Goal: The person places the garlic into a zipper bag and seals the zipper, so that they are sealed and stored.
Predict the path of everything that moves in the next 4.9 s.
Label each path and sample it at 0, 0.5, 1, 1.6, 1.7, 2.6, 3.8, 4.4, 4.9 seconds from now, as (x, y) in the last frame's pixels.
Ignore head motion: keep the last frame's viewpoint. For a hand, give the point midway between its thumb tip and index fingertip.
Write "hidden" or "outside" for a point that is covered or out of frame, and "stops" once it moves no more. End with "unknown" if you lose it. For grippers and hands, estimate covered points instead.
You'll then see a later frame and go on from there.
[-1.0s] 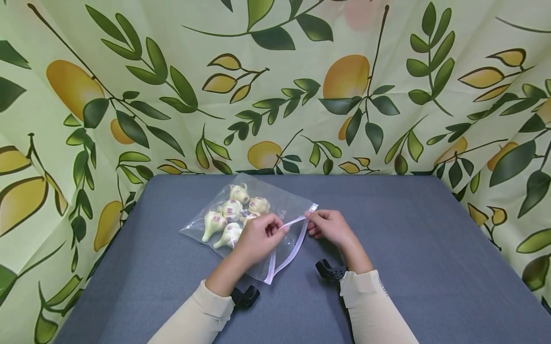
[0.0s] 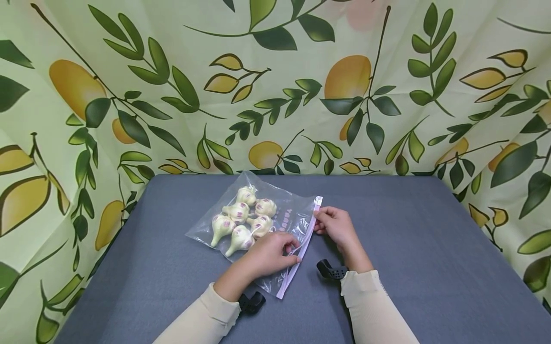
left hand: (303, 257) (303, 267) (303, 273) (303, 276) (304, 276) (315, 282) (322, 193) (327, 200) (328, 200)
right hand: (317, 216) (317, 216) (317, 215) (318, 214) (319, 213) (313, 219) (319, 210) (325, 203) (328, 202)

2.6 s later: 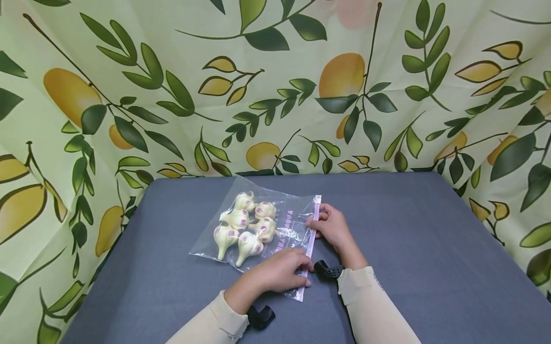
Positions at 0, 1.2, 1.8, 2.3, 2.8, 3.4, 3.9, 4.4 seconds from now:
left hand: (315, 282) (320, 193) (325, 200) (326, 200) (325, 197) (320, 192) (318, 190) (313, 187)
right hand: (312, 218) (317, 210) (324, 203) (326, 201) (324, 205) (320, 212) (318, 217) (314, 230)

